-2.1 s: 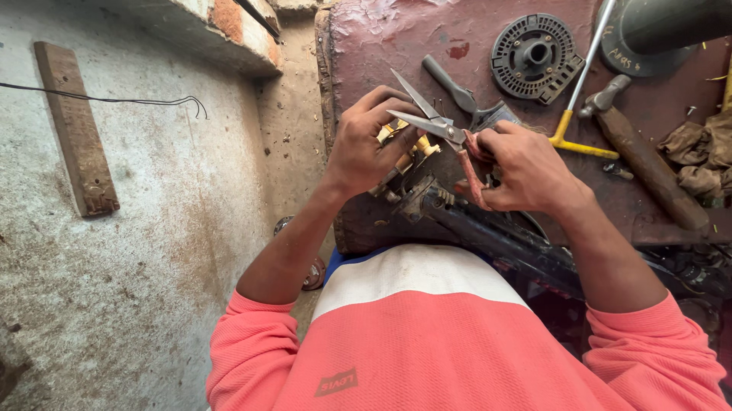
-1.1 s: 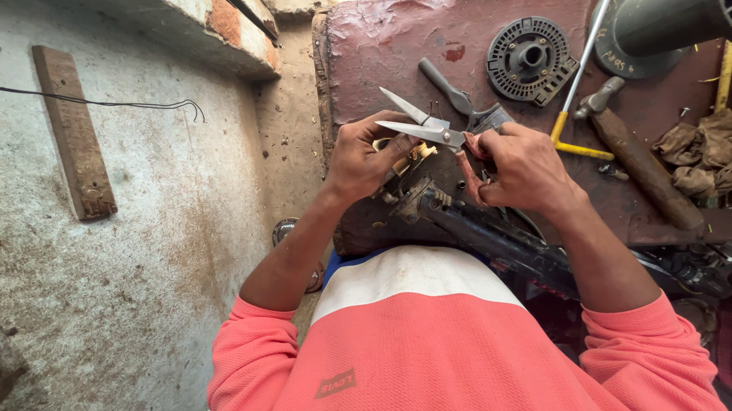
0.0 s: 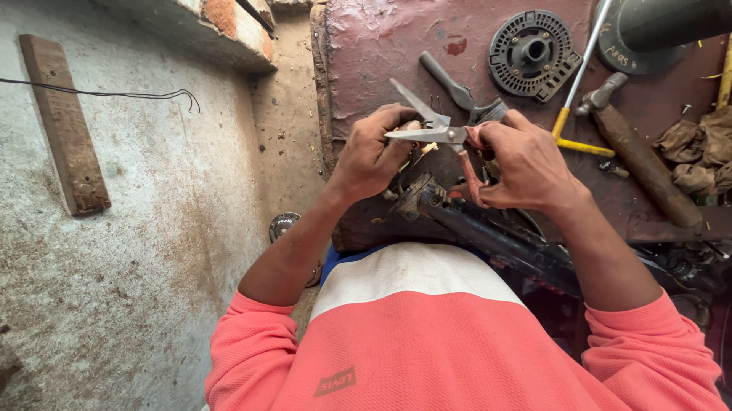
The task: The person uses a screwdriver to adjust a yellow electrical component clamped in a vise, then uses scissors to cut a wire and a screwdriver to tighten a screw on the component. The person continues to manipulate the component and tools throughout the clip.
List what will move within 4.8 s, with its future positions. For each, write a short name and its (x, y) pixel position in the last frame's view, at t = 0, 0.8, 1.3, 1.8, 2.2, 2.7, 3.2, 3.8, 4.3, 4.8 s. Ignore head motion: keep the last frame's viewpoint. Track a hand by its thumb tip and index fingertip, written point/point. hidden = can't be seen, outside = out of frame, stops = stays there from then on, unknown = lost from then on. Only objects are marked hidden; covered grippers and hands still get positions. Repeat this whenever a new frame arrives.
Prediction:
pink-handled scissors: (452, 135) (450, 132) (525, 91) (459, 121) (553, 91) (531, 160) (510, 154) (530, 160) stops
fan motor with yellow gearbox, wires and black pole: (412, 155) (411, 156) (417, 159) (358, 154) (408, 153) (403, 145) (360, 144) stops
left hand: (415, 129)/(419, 120) (413, 133)/(423, 132) (425, 132)/(430, 130) (436, 144)/(435, 134) (420, 121)/(427, 120) (435, 137)/(435, 126) (440, 142)/(438, 134) (446, 145)/(445, 133) stops
right hand: (456, 185)/(481, 148) (464, 154)/(482, 149) (459, 141)/(489, 116) (453, 116)/(478, 105) (516, 129)/(549, 116) (539, 206)/(556, 173) (521, 179)/(528, 151) (467, 131)/(465, 145) (469, 139)/(474, 154) (460, 155)/(469, 146)

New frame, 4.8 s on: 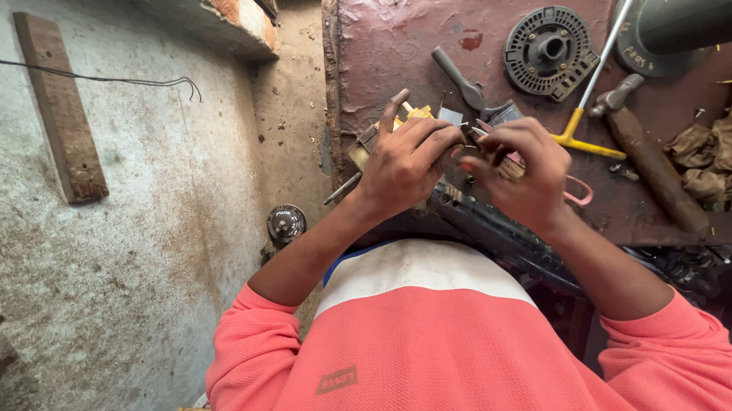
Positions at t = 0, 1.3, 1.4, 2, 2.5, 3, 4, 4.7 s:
fan motor with yellow gearbox, wires and black pole: (368, 145) (371, 137) (371, 140) (370, 138) (372, 137) (367, 140) (369, 134) (395, 137)
left hand: (461, 150)/(459, 136) (448, 156)/(457, 151) (446, 156)/(455, 153) (441, 155)/(456, 152) (447, 158)/(456, 149) (448, 147)/(455, 140) (450, 151)/(456, 143) (397, 30)/(397, 39)
right hand: (473, 158)/(483, 150) (472, 151)/(475, 147) (474, 148)/(479, 144) (475, 147)/(480, 139) (478, 146)/(483, 135) (471, 148)/(478, 148) (473, 142)/(477, 127) (467, 197)/(473, 173)

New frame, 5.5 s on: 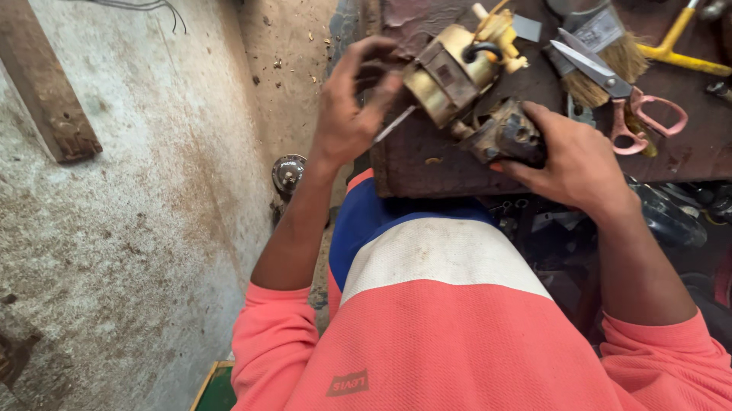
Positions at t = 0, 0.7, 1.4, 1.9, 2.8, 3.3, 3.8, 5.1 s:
fan motor with yellow gearbox, wires and black pole: (452, 75) (459, 76) (464, 74) (467, 69) (449, 88) (448, 88) (464, 92) (477, 82)
left hand: (401, 83)/(392, 49) (456, 98)/(452, 31) (448, 89)/(447, 31) (460, 118)/(459, 21) (450, 122)/(433, 55) (451, 125)/(437, 56) (471, 116)/(464, 47) (481, 111)/(490, 69)
right hand: (502, 167)/(526, 102) (513, 161)/(537, 107) (537, 119)/(538, 85) (508, 92)/(500, 63) (526, 64)/(529, 48) unknown

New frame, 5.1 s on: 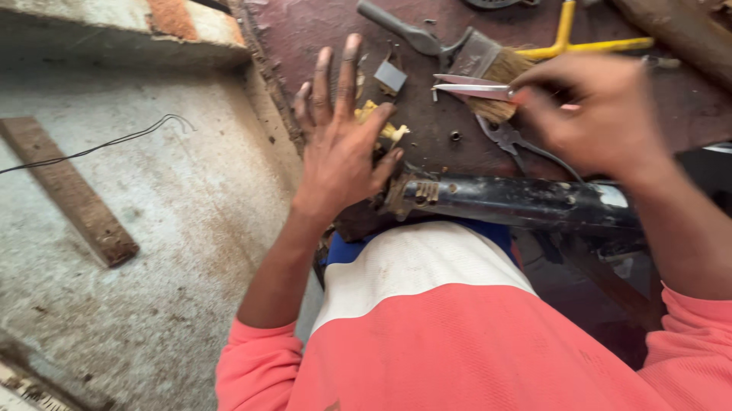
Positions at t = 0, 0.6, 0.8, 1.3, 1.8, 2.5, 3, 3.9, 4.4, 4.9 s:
fan motor with yellow gearbox, wires and black pole: (382, 131) (382, 126) (389, 126) (381, 128) (375, 126) (361, 136) (366, 138) (368, 145) (368, 142) (372, 149)
small yellow-handled screwdriver: (584, 128) (584, 128) (584, 128) hidden hidden (605, 129) (513, 148) (417, 149) stops
left hand: (397, 155)/(388, 117) (392, 143)/(388, 111) (393, 140)/(390, 112) (390, 136)/(383, 116) (391, 126)/(375, 109) (371, 126)/(364, 112) (382, 156)/(381, 128) (381, 147)/(380, 131) (378, 140)/(380, 126) (374, 146)/(386, 120)
right hand: (525, 104)/(525, 89) (420, 130)/(413, 128) (424, 130)/(416, 122) (500, 81)/(491, 70) (614, 96)/(617, 83) (601, 147)/(638, 91) (556, 172)/(542, 156) (428, 160)/(427, 152) (422, 160)/(416, 154) (429, 166)/(422, 145)

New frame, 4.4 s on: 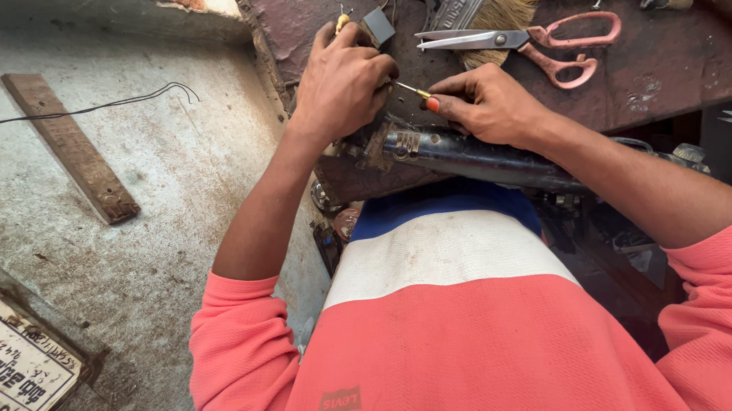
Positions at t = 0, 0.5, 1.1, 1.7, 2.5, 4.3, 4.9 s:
fan motor with yellow gearbox, wires and black pole: (375, 89) (379, 94) (386, 70) (379, 74) (394, 74) hidden outside
small yellow-handled screwdriver: (423, 95) (425, 96) (457, 60) (437, 55) (464, 50) hidden hidden
wooden-handled soldering iron: hidden hidden hidden hidden hidden (255, 300) (191, 223)
left hand: (386, 87)/(388, 72) (381, 91)/(394, 60) (408, 54)/(431, 25) (402, 58)/(416, 37) (428, 46)/(440, 21) (239, 310)/(236, 312) (201, 274)/(186, 266)
right hand: (430, 105)/(424, 103) (437, 114)/(430, 92) (448, 73)/(446, 62) (434, 63)/(445, 83) (465, 54)/(464, 60) (324, 80)/(299, 70) (336, 168)/(293, 129)

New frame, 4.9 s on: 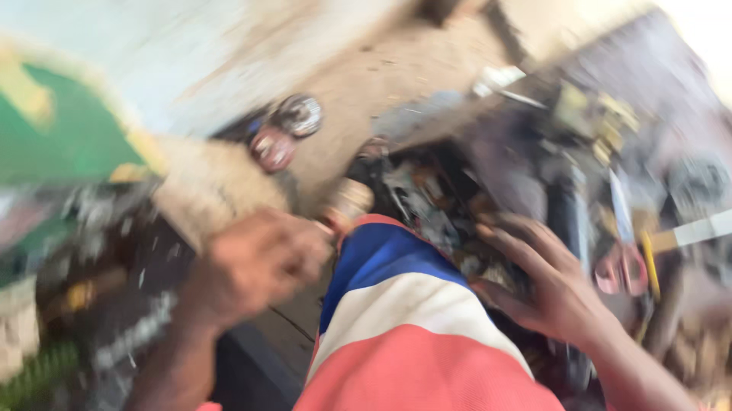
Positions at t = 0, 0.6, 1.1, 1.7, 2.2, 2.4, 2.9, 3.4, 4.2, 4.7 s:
fan motor with yellow gearbox, wires and black pole: (589, 118) (589, 118) (589, 118) (589, 118) (589, 118) (589, 118) (641, 132) (632, 140) (712, 133) (663, 120)
wooden-handled soldering iron: (343, 210) outside hidden hidden hidden hidden hidden hidden hidden hidden
left hand: (316, 265)/(316, 254) (499, 191)/(509, 166) (523, 188)/(528, 167) (526, 89)/(542, 75) (643, 71)/(654, 50) (676, 105)/(696, 78) outside outside outside outside
right hand: (488, 283)/(496, 230) outside outside outside outside (727, 295)/outside (707, 170)/(713, 150) outside outside outside

